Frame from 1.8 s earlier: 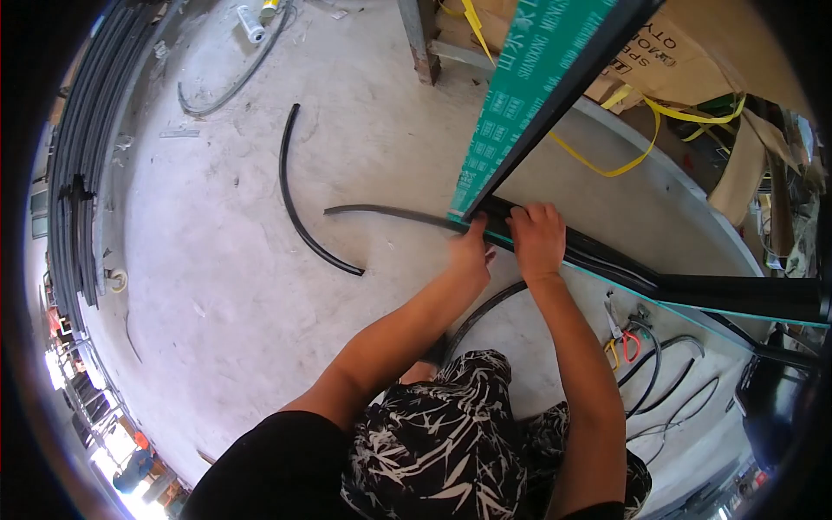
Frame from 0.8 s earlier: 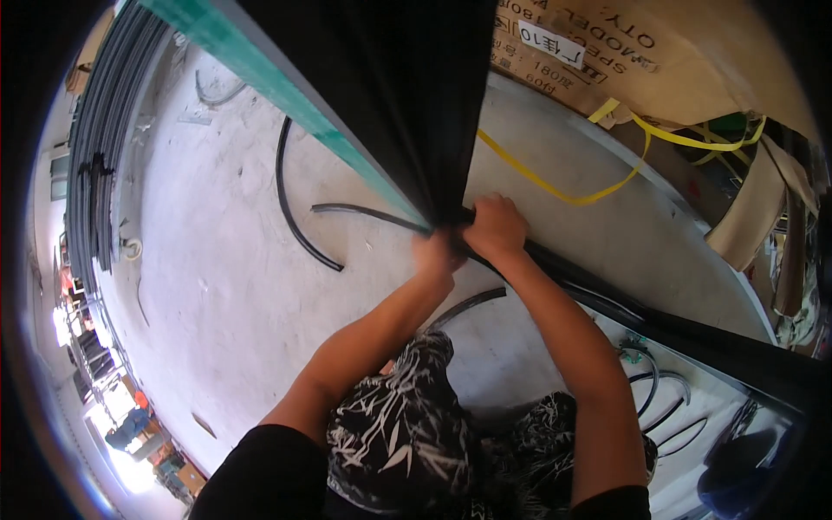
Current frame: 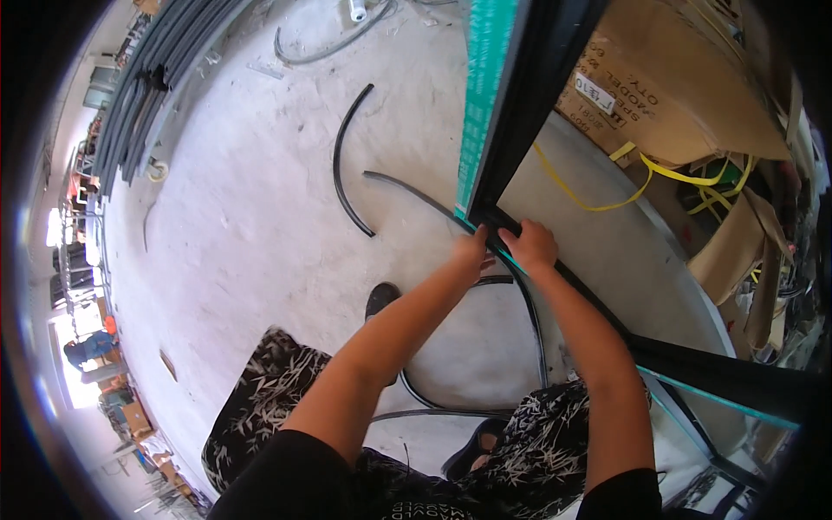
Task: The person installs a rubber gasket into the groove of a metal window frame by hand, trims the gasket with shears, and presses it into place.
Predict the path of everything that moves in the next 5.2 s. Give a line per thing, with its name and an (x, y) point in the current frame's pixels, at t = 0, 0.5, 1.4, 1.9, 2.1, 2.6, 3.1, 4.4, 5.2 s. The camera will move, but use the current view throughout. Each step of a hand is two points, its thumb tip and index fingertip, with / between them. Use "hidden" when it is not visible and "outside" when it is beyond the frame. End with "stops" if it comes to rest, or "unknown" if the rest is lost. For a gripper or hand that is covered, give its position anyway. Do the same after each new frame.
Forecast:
long black rubber gasket strip: (486, 242) (488, 244) (497, 260) (501, 263) (502, 259) (499, 262) (503, 269) (510, 283) (513, 282)
left hand: (485, 224)/(484, 238) (489, 222)/(478, 239) (496, 231)/(481, 244) (500, 235)/(484, 247) (499, 232)/(485, 245) (501, 240)/(489, 251) (504, 246)/(492, 252) (513, 263)/(505, 272) (518, 263)/(501, 265)
right hand: (501, 234)/(520, 234) (495, 228)/(517, 230) (510, 238)/(529, 230) (515, 251)/(534, 245) (514, 250)/(533, 241) (515, 252)/(531, 240) (523, 264)/(539, 251) (531, 275)/(546, 266) (534, 276)/(546, 264)

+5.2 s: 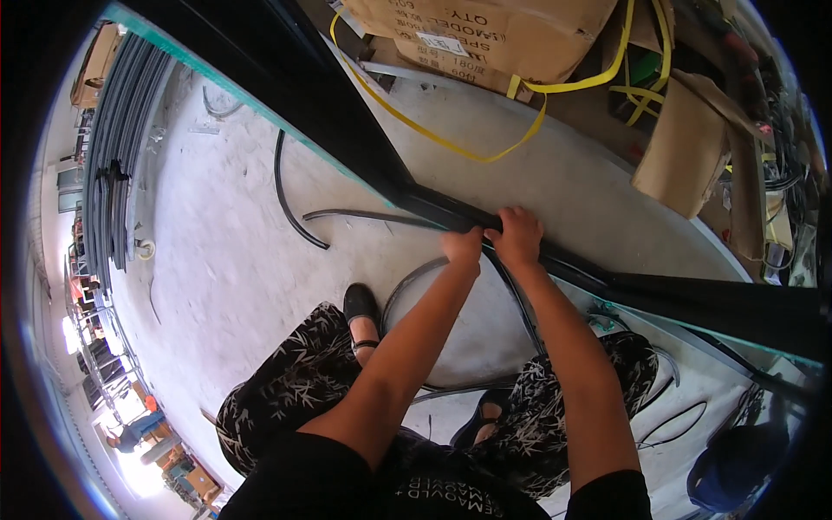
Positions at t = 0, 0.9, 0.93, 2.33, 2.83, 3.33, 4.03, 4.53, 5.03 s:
long black rubber gasket strip: (478, 244) (491, 251) (493, 253) (504, 258) (511, 269) (511, 269) (515, 268) (519, 272) (509, 266)
left hand: (477, 225)/(464, 232) (494, 235)/(489, 242) (496, 236)/(492, 243) (513, 242)/(506, 248) (520, 250)/(514, 252) (524, 245)/(514, 250) (526, 249)/(505, 253) (527, 255)/(496, 253) (516, 256)/(496, 261)
right hand: (493, 234)/(501, 218) (508, 241)/(521, 229) (508, 242)/(521, 229) (522, 247)/(533, 231) (530, 257)/(547, 246) (533, 252)/(546, 239) (536, 253)/(547, 237) (540, 258)/(551, 240) (578, 266)/(580, 269)

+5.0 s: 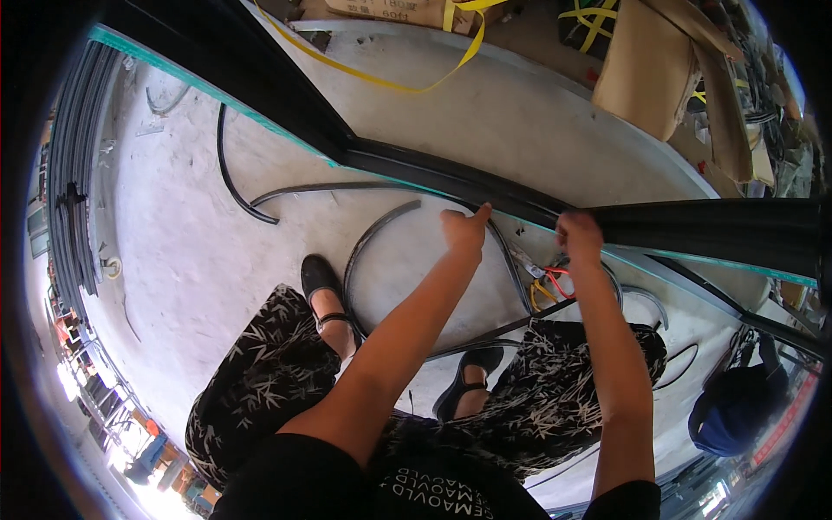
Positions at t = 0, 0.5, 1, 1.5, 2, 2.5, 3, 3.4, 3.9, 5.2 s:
long black rubber gasket strip: (481, 218) (509, 236) (511, 238) (511, 243) (518, 242) (524, 242) (523, 247) (522, 250) (515, 240) (500, 234)
left hand: (488, 207)/(466, 214) (519, 203)/(515, 215) (521, 214)/(514, 218) (518, 212)/(501, 226) (536, 218)/(506, 225) (541, 218)/(503, 223) (540, 222)/(500, 225) (542, 224)/(502, 226) (549, 226)/(513, 229) outside
right hand: (558, 211)/(560, 214) (535, 216)/(530, 219) (533, 214)/(531, 217) (527, 213)/(532, 220) (546, 217)/(536, 223) (554, 218)/(537, 219) (556, 221)/(543, 229) (567, 228)/(563, 230) (578, 231)/(569, 225) (517, 205)/(521, 213)

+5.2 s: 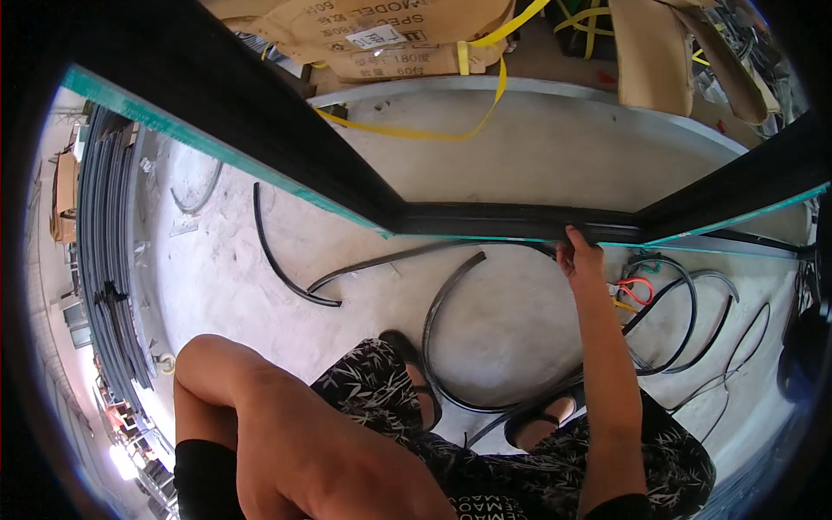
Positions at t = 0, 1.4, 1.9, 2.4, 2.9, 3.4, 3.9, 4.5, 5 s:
black rubber gasket strip: (533, 400) (533, 400) (533, 400) (530, 407) (523, 337) (466, 405) (360, 433) (373, 442) (439, 491)
left hand: outside (419, 484)/(442, 437) (442, 287)/(427, 280) (461, 273)/(464, 255) (228, 224)/(244, 175) (132, 221)/(148, 192) (264, 185)/(303, 199) (444, 278)/(447, 286) (459, 264)/(456, 287)
right hand: (566, 226)/(571, 233) (553, 225)/(559, 243) (594, 319)/(602, 313) (567, 385)/(569, 372) (500, 335)/(504, 303) (488, 354)/(500, 343) (439, 402)/(453, 401) (630, 285)/(630, 274) (635, 308)/(630, 282)

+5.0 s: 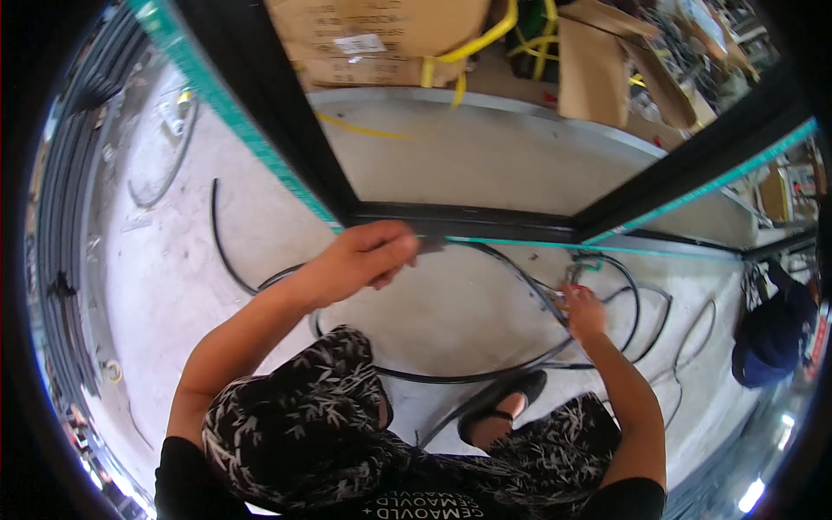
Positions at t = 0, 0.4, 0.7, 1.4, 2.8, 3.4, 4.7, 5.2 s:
black rubber gasket strip: (435, 380) (411, 398) (394, 416) (382, 403) (395, 385) (385, 382) (438, 384) (436, 446)
shears with red and yellow handles: (562, 295) (589, 238) (473, 256) (434, 245) (465, 267) (475, 265) (539, 334) (460, 401)
left hand: (413, 243)/(408, 268) (415, 237)/(416, 264) (409, 231)/(422, 235) (407, 246)/(404, 231) (397, 250)/(409, 276) (390, 244)/(397, 283) (197, 278)/(188, 277) (233, 238)/(262, 242)
right hand: (577, 306)/(570, 283) (587, 265)/(601, 226) (462, 305)/(494, 232) (422, 293)/(454, 225) (466, 321)/(467, 256) (465, 313)/(472, 276) (532, 329)/(539, 313) (450, 404)/(443, 379)

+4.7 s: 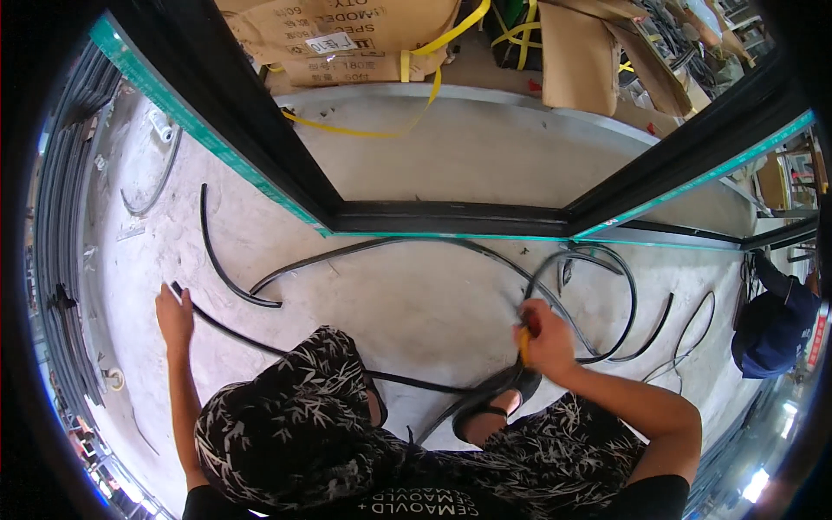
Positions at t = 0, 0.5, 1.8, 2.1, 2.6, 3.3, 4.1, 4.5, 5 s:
black rubber gasket strip: (422, 385) (426, 446) (362, 397) (362, 391) (364, 393) (360, 396) (360, 390) (345, 403) (347, 477)
shears with red and yellow handles: (524, 333) (431, 408) (352, 265) (362, 269) (385, 248) (274, 244) (290, 243) (485, 182) (499, 157)
left hand: (188, 284)/(180, 284) (216, 247)/(242, 249) (308, 280)/(321, 324) (318, 281)/(322, 324) (313, 285)/(320, 317) (313, 259)/(312, 266) (319, 261)/(312, 269) (273, 244)/(310, 298) (270, 87)/(337, 191)
right hand: (521, 326)/(527, 309) (433, 406)/(424, 381) (413, 308)/(396, 240) (417, 317)/(400, 255) (414, 298)/(427, 252) (352, 286)/(371, 207) (353, 286)/(373, 223) (495, 193)/(507, 177) (402, 244)/(390, 193)

